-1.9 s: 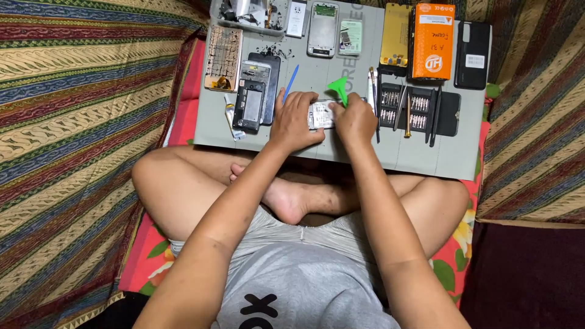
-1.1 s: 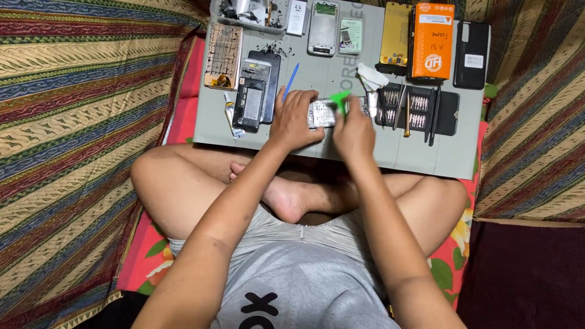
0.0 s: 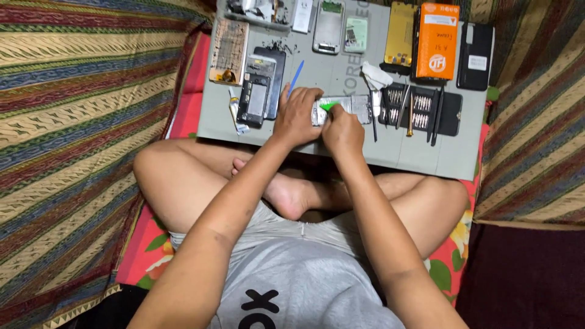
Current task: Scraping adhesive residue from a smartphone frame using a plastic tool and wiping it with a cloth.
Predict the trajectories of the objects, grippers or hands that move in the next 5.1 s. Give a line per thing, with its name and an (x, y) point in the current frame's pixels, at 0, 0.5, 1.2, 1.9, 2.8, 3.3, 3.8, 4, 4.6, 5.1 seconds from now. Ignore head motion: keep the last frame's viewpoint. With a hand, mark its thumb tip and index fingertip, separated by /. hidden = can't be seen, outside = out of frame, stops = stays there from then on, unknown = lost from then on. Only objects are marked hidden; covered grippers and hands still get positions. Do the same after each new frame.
green plastic scraper: (328, 107) (330, 105) (329, 103) (328, 105) (328, 104) (330, 111) (329, 107) (334, 105) (345, 108) (344, 107)
left hand: (327, 123)/(321, 93) (326, 124)/(322, 94) (326, 122)/(321, 92) (327, 124)/(322, 95) (326, 123)/(322, 93) (327, 125)/(323, 95) (326, 125)/(322, 94) (324, 128)/(322, 94) (330, 101)/(335, 94) (340, 107)/(344, 98)
right hand: (332, 119)/(330, 117) (332, 121)/(330, 118) (331, 117)/(329, 112) (332, 118)/(330, 113) (332, 115)/(329, 112) (333, 123)/(330, 120) (331, 120)/(329, 115) (337, 118)/(339, 109) (356, 117)/(347, 114) (356, 116)/(345, 114)

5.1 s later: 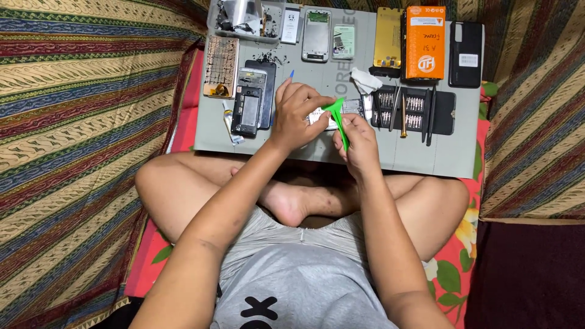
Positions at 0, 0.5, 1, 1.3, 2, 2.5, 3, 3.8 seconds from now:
green plastic scraper: (335, 111) (330, 114) (326, 116) (322, 129) (323, 118) (322, 112) (322, 119) (322, 114)
left hand: (329, 111)/(333, 102) (322, 119)/(326, 110) (306, 116)/(320, 112) (315, 108)/(318, 118) (317, 134)/(311, 103) stops
right hand: (347, 119)/(337, 118) (337, 125)/(337, 115) (332, 126)/(334, 117) (332, 140)/(330, 129) (329, 130)/(327, 125) (328, 126)/(325, 120) stops

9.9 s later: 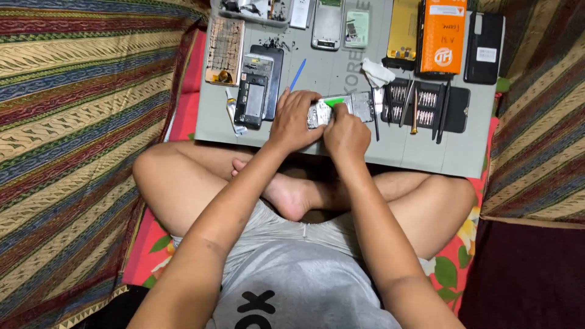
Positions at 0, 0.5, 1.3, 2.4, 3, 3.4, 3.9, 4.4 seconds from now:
green plastic scraper: (335, 101) (336, 111) (342, 106) (342, 102) (334, 109) (328, 103) (327, 114) (326, 108)
right hand: (335, 120)/(336, 113) (340, 127)/(338, 122) (345, 119)/(344, 115) (345, 115)/(343, 109) (337, 122)/(336, 117) (332, 117)/(330, 112) (329, 130)/(328, 123) (330, 123)/(329, 115)

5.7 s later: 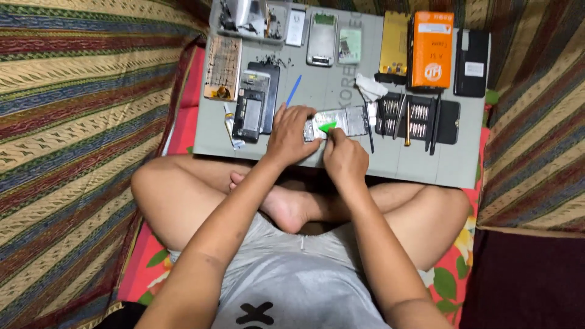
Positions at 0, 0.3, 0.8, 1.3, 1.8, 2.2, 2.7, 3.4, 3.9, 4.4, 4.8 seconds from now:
green plastic scraper: (327, 127) (333, 126) (336, 117) (338, 126) (338, 120) (336, 117) (326, 130) (323, 130) (322, 123) (326, 120) (330, 128)
right hand: (332, 141)/(331, 135) (336, 139)/(336, 133) (340, 131)/(339, 126) (340, 139)/(340, 134) (340, 134)/(339, 129) (337, 131)/(336, 126) (328, 146)/(328, 138) (325, 146)/(325, 138) (325, 138)/(325, 130) (329, 135)/(329, 128) (331, 143)/(332, 136)

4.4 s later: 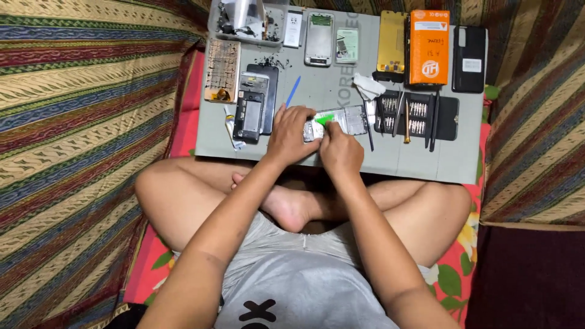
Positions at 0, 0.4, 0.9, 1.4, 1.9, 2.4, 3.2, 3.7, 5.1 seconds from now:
green plastic scraper: (324, 120) (329, 127) (334, 116) (336, 122) (331, 126) (327, 117) (322, 131) (321, 127) (348, 119)
right hand: (328, 134)/(327, 128) (330, 142)/(331, 136) (337, 130)/(336, 125) (339, 137)/(338, 132) (335, 139)/(334, 135) (329, 131)/(328, 127) (324, 145)/(324, 138) (322, 138)/(323, 134) (360, 129)/(353, 130)

